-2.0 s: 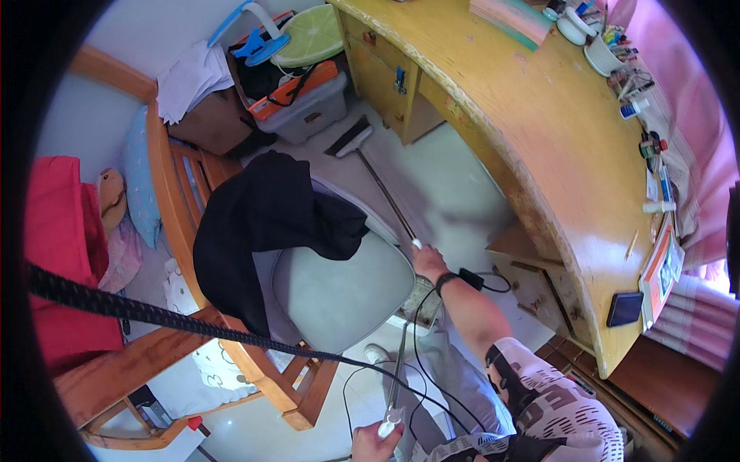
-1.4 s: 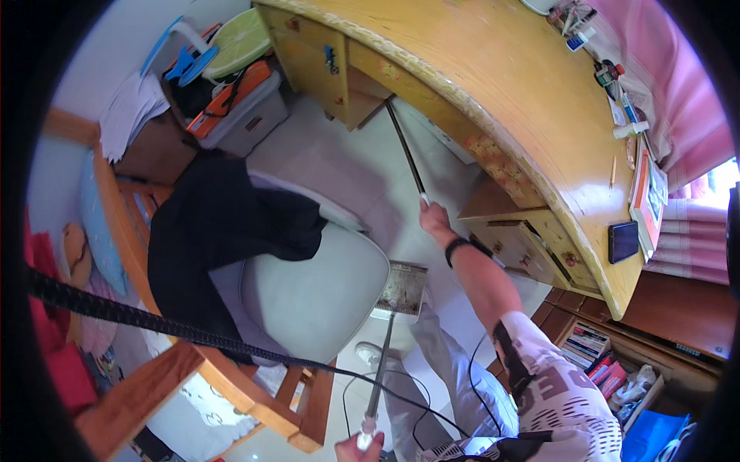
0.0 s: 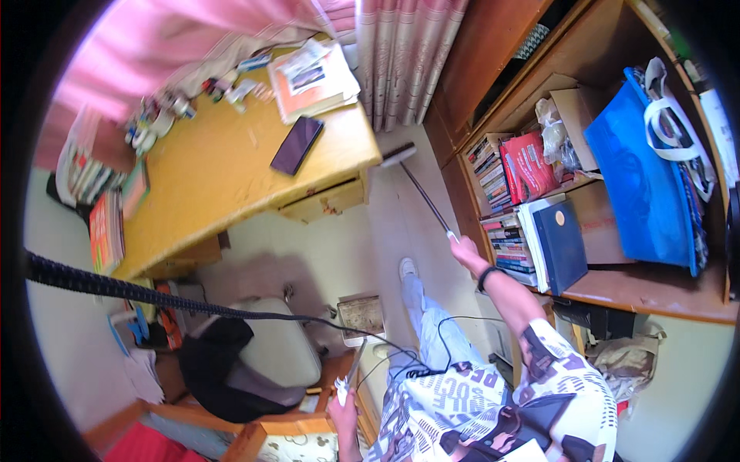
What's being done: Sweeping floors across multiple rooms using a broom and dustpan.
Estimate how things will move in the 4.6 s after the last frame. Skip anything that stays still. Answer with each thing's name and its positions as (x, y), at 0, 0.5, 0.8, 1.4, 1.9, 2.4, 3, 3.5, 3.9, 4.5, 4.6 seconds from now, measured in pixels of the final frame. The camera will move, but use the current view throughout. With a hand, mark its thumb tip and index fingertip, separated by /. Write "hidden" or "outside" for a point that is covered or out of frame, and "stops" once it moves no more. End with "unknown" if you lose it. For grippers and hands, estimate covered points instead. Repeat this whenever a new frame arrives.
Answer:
long-handled broom: (398, 155) (398, 137) (437, 245) (457, 237) (481, 359) (446, 321) (488, 379) (473, 401) (386, 386) (476, 399) (483, 411)
long-handled white dustpan: (361, 319) (364, 227) (377, 221) (406, 294) (427, 337) (442, 340) (454, 362) (483, 391) (481, 407) (466, 413) (470, 416)
left hand: (351, 392)/(352, 399) (325, 350)/(319, 349) (310, 319)/(305, 329) (318, 328)/(312, 336) (341, 362)/(332, 368) (337, 396)/(330, 405) (387, 396)/(376, 403) (384, 459)/outside outside outside outside
right hand: (448, 237)/(454, 246) (410, 239)/(411, 240) (462, 363)/(468, 366) (454, 334)/(456, 339) (460, 447)/(460, 450) (454, 406)/(454, 407) (461, 461)/outside outside (432, 417)/(435, 416) outside outside

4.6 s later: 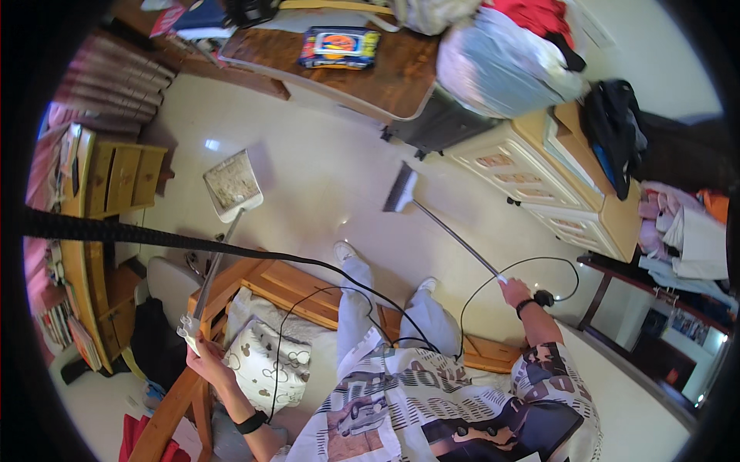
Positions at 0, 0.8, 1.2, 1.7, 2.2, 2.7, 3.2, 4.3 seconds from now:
long-handled broom: (402, 188) (455, 190) (507, 255) (565, 268) (523, 247) (515, 313) (544, 355) (530, 326)
long-handled white dustpan: (234, 185) (432, 236) (427, 234) (486, 233) (516, 237) (551, 262) (564, 313) (607, 323)
left hand: (197, 333)/(205, 337) (320, 342)/(328, 350) (340, 314)/(334, 324) (429, 266)/(415, 272) (475, 227)/(465, 224) (526, 226)/(518, 215) (587, 278)/(585, 271) (630, 289)/(629, 284)
right hand: (501, 281)/(511, 286) (509, 282)/(510, 288) (521, 369)/(522, 376) (536, 326)/(527, 333) (481, 325)/(476, 330) (451, 360)/(434, 362) (519, 369)/(509, 368) (530, 336)/(514, 338)

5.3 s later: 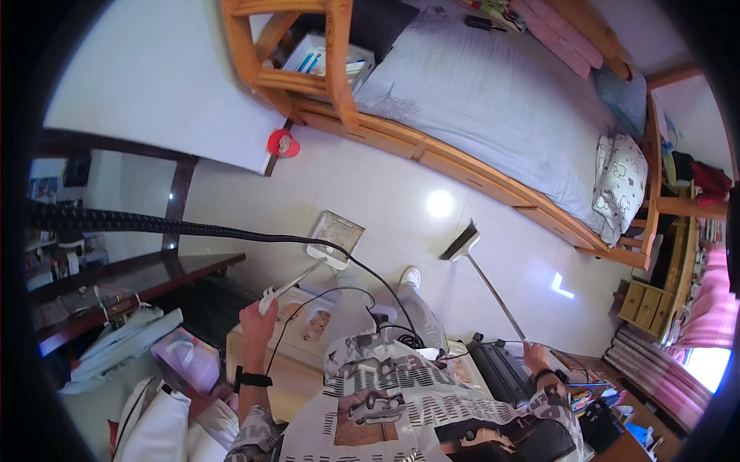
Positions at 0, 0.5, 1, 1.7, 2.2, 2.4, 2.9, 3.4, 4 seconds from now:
long-handled broom: (461, 243) (310, 152) (353, 165) (344, 154) stops
long-handled white dustpan: (335, 239) (294, 227) (240, 180) (271, 175) (269, 174) (270, 183) (258, 196) (258, 202) (264, 194)
small red waste bin: (283, 144) (283, 144) (283, 144) (283, 144) (280, 151) (289, 164) (288, 186) (286, 184) (290, 176)
left hand: (273, 300)/(268, 306) (260, 286)/(254, 293) (220, 242)/(219, 251) (198, 262)/(194, 270) (193, 246)/(187, 255) (198, 281)/(193, 279) (216, 316)/(213, 312) (224, 331)/(221, 325) (221, 320)/(218, 316)
right hand: (527, 342)/(534, 350) (398, 219)/(413, 227) (449, 257)/(458, 257) (307, 156)/(315, 134) (289, 163)/(288, 139) (293, 177)/(280, 163) (280, 200)/(273, 194) (282, 199)/(275, 194) (293, 186)/(278, 175)

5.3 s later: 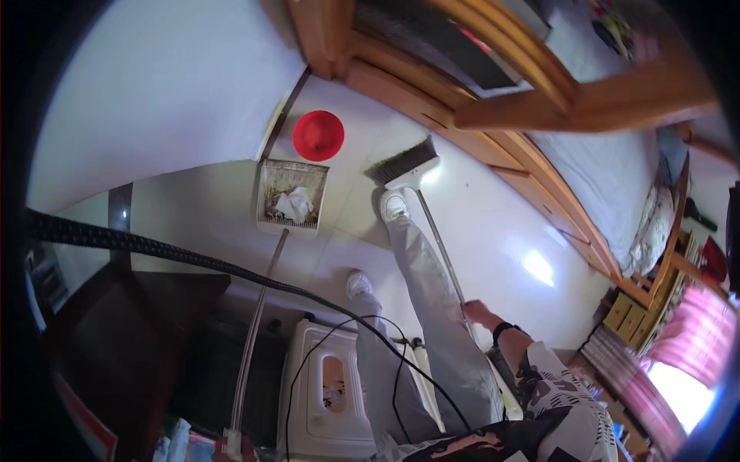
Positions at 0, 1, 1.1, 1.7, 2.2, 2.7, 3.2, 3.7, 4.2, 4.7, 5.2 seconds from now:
long-handled broom: (405, 166) (548, 286) (559, 301) (533, 280) (565, 307) (577, 314) (555, 306) (572, 347) (551, 341) (551, 344) (543, 337)
long-handled white dustpan: (291, 196) (496, 327) (513, 314) (554, 316) (569, 313) (596, 319) (606, 316) (593, 327) (587, 339) (597, 340) (603, 333)
left hand: (245, 445)/(236, 445) (438, 435)/(424, 444) (463, 409)/(451, 418) (534, 442)/(536, 443) (582, 356)/(581, 358) (600, 332)/(599, 325) (605, 321)/(609, 309) (596, 330)/(593, 319) (604, 333)/(603, 325) (606, 335)/(606, 326) (609, 328)/(607, 322)
right hand: (460, 300)/(461, 308) (547, 377)/(545, 384) (550, 388)/(545, 396) (532, 363)/(531, 367) (534, 386)/(526, 393) (527, 394)/(512, 402) (513, 378)/(503, 385) (526, 392)/(516, 395) (524, 348)/(518, 346) (522, 394)/(509, 400) (529, 342)/(526, 343)

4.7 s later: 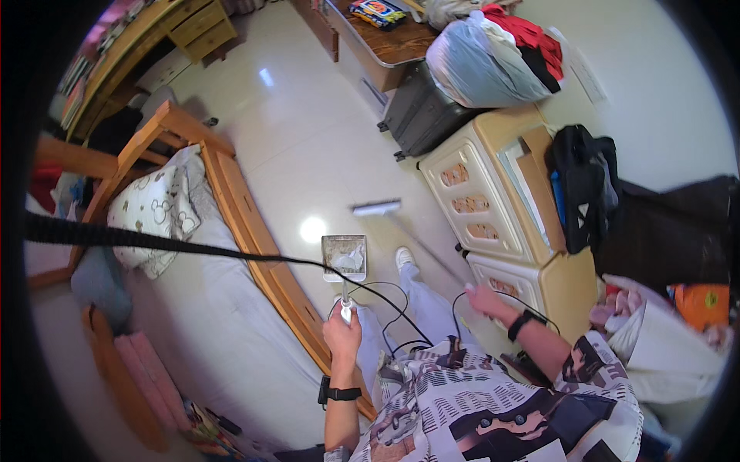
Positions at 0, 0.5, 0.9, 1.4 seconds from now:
long-handled broom: (377, 208) (370, 193) (334, 181) (329, 73)
long-handled white dustpan: (345, 258) (323, 245) (322, 241) (318, 219)
left hand: (353, 308)/(341, 302) (332, 289)/(324, 281) (328, 290)/(319, 282) (327, 328)/(320, 325)
right hand: (466, 285)/(477, 300) (415, 292)/(421, 302) (421, 287)/(429, 309) (350, 147)/(355, 153)

